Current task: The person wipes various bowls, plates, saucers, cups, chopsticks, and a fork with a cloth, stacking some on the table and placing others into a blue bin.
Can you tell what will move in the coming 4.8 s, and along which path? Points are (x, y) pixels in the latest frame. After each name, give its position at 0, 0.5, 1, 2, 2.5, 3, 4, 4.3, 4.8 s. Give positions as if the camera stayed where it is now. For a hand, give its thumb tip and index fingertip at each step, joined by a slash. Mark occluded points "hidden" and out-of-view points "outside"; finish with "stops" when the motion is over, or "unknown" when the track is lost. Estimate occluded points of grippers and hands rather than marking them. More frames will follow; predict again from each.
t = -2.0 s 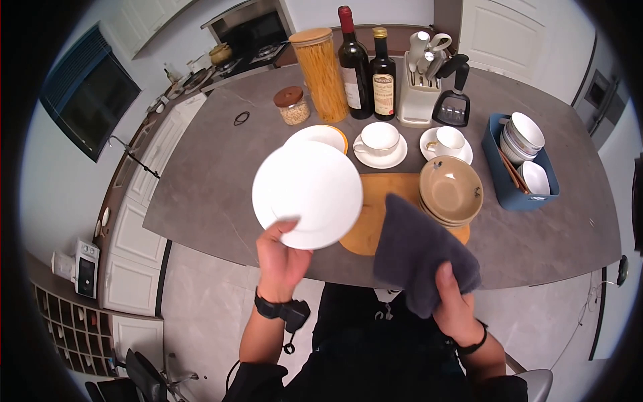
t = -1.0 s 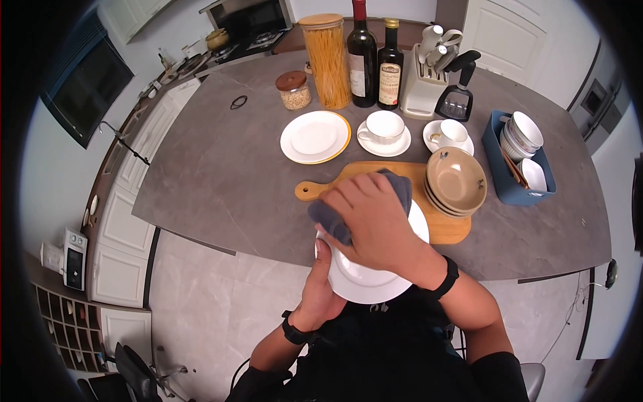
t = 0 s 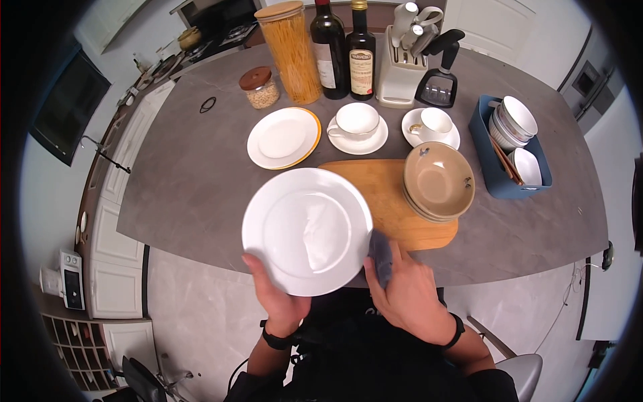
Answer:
dark gray cloth: (380, 253) (313, 257) (345, 247) (399, 294) (440, 288) (438, 282) (422, 287) (411, 275) (408, 295)
plain white plate: (307, 231) (326, 250) (305, 262) (281, 218) (351, 197) (352, 198) (359, 193) stops
left hand: (242, 256)/(272, 223) (238, 285)/(268, 245) (232, 288)/(273, 247) (218, 229)/(244, 203) (319, 197)/(321, 189) (322, 202)/(303, 179) (369, 280)/(361, 270) (360, 272)/(353, 260) (379, 284)/(381, 259)
right hand: (374, 263)/(389, 233) (286, 327)/(261, 269) (330, 298)/(313, 248) (400, 256)/(374, 261) (459, 257)/(416, 252) (460, 251)/(414, 245) (479, 280)/(413, 234) (449, 261)/(409, 242) (421, 309)/(396, 259)

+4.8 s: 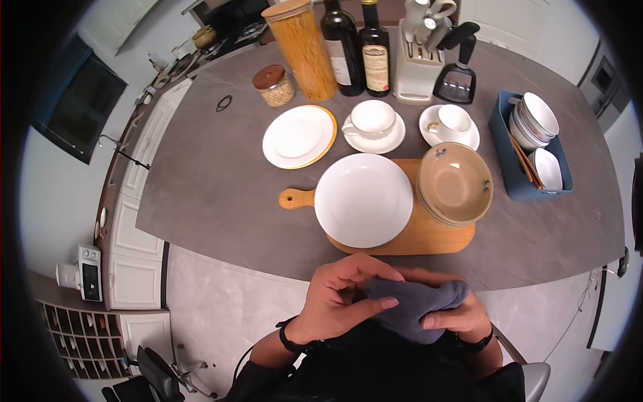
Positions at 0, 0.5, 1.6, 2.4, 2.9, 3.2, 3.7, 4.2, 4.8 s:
dark gray cloth: (414, 305) (426, 293) (369, 214) (329, 224) (349, 202) (374, 222) (380, 256) (341, 232) (386, 308)
off-white plate: (298, 136) (299, 135) (332, 237) (361, 258) (337, 265) (311, 254) (300, 247) (328, 266) (301, 216)
left hand: (386, 292)/(389, 267) (275, 143)/(262, 150) (285, 247)/(323, 215) (288, 264)/(312, 230) (280, 270)/(318, 233) (254, 276)/(283, 233) (232, 288)/(261, 237) (257, 263)/(304, 222) (236, 213)/(279, 190)
right hand: (425, 321)/(405, 267) (462, 295)/(438, 271) (356, 269)/(360, 197) (310, 280)/(280, 232) (330, 212)/(351, 193) (352, 216)/(363, 201) (356, 252)/(355, 223) (311, 282)/(297, 228) (406, 309)/(390, 283)

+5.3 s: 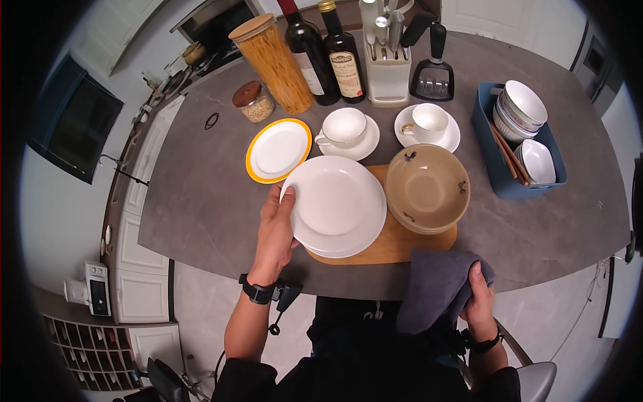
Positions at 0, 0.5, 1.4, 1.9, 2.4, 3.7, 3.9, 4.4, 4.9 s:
dark gray cloth: (438, 287) (443, 279) (444, 277) (401, 268) (259, 281) (320, 324) (374, 317) (459, 277) (467, 272)
yellow-rimmed plate: (278, 150) (278, 150) (278, 150) (216, 197) (294, 252) (254, 230) (290, 213) (334, 203) (278, 171)
left hand: (288, 187)/(297, 183) (311, 206)/(296, 193) (254, 165)/(254, 166) (209, 226)/(222, 204) (214, 280)/(263, 245) (218, 257)/(230, 234) (261, 224)/(279, 218) (305, 216)/(293, 201) (241, 188)/(245, 179)
right hand: (478, 264)/(454, 255) (480, 257)/(456, 247) (480, 261)/(457, 246) (420, 314)/(406, 249) (257, 335)/(235, 280) (314, 326)/(316, 289) (380, 310)/(366, 285) (481, 261)/(454, 251) (497, 248)/(465, 239)

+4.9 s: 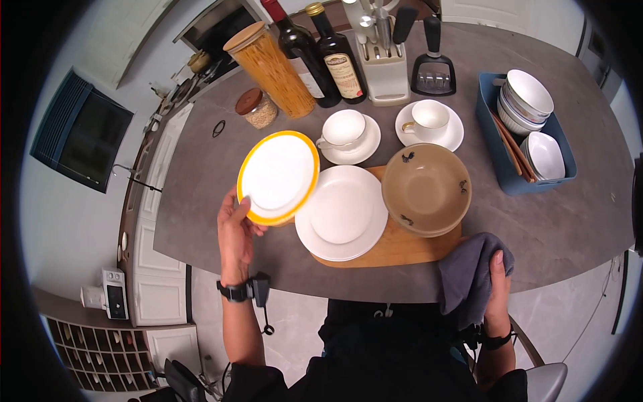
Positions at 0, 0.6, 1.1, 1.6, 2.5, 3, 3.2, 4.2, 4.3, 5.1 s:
dark gray cloth: (470, 275) (475, 274) (474, 271) (477, 270) (451, 253) (435, 284) stops
plain white plate: hidden hidden hidden hidden hidden (342, 214) (342, 214) (342, 214) (342, 214) (328, 209)
off-white plate: (341, 211) (341, 211) (341, 211) (341, 211) (321, 213) (252, 174) (254, 155) (277, 157) (277, 157) (275, 183)
yellow-rimmed plate: (278, 178) (282, 163) (282, 160) (281, 158) (275, 187) stops
left hand: (244, 196)/(248, 186) (253, 179)/(255, 172) (258, 173)/(256, 167) (256, 171)/(244, 168) (297, 200)/(285, 199) (223, 169)/(231, 167) (234, 162)/(238, 157) (257, 165)/(253, 159) (257, 166)/(253, 159) (294, 212)/(290, 200)
right hand: (501, 250)/(469, 240) (515, 247)/(485, 242) (515, 243)/(488, 235) (516, 244)/(492, 236) (432, 294)/(467, 246) (289, 175)/(298, 149) (284, 150)/(289, 134) (298, 157)/(302, 154) (297, 156)/(301, 152) (356, 245)/(370, 204)

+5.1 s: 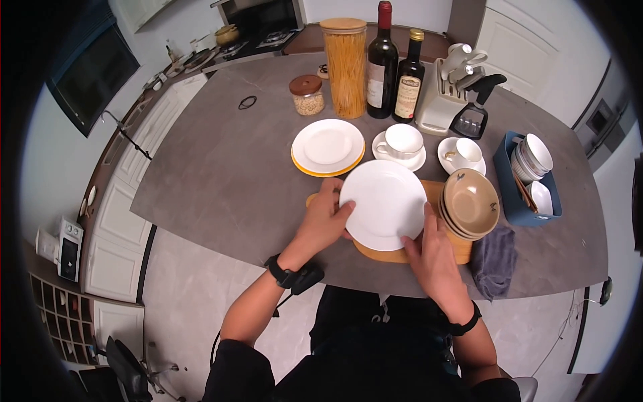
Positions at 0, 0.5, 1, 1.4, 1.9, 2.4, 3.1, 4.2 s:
plain white plate: (383, 205) (323, 138) (326, 141) (329, 155) stops
tan ceramic bowl: (471, 202) (471, 202) (471, 202) (471, 202) (470, 200) (350, 127) (325, 132) (329, 146)
tan ceramic bowl: hidden hidden hidden hidden (472, 204) (472, 204) (472, 204) (446, 166)
left hand: (355, 200)/(348, 188) (298, 139)/(291, 135) (304, 147)/(297, 145) (329, 150)/(325, 136) (455, 197)/(451, 182) (317, 131)/(323, 119) (300, 136)/(304, 127) (420, 172)/(413, 151)
right hand: (412, 239)/(431, 205) (339, 152)/(357, 131) (343, 161)/(359, 142) (417, 195)/(421, 176) (497, 205)/(499, 201) (385, 128)/(389, 128) (352, 136)/(352, 134) (481, 170)/(481, 165)

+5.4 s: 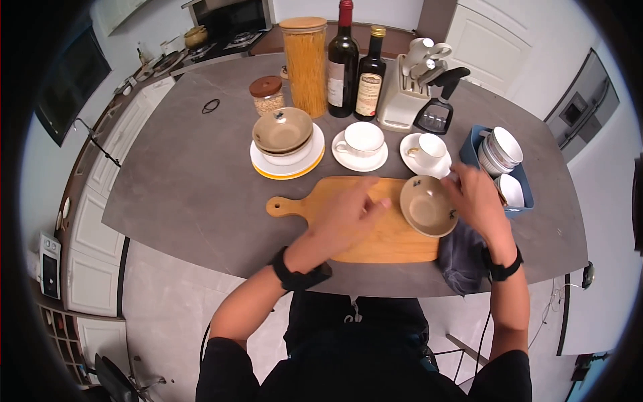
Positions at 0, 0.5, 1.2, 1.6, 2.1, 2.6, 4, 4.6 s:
dark gray cloth: (461, 259) (461, 259) (461, 259) (461, 259) (476, 259) (499, 256) (458, 207) (444, 213)
tan ceramic bowl: (429, 205) (401, 167) (282, 124) (287, 123) stops
white teacup: (363, 140) (363, 140) (363, 140) (363, 140) (363, 140) (363, 140) (405, 242) (378, 215)
left hand: (382, 202)/(373, 182) (371, 172)/(368, 153) (253, 133)/(257, 126) (327, 204)/(329, 189) (450, 265)/(440, 236) (449, 263)/(444, 238) (402, 259)/(409, 251) (395, 240)/(397, 215)
right hand: (447, 179)/(454, 169) (430, 172)/(428, 162) (303, 121)/(310, 118) (464, 222)/(463, 217) (456, 242)/(459, 216) (498, 277)/(492, 234) (452, 200)/(419, 199) (408, 231)/(428, 192)

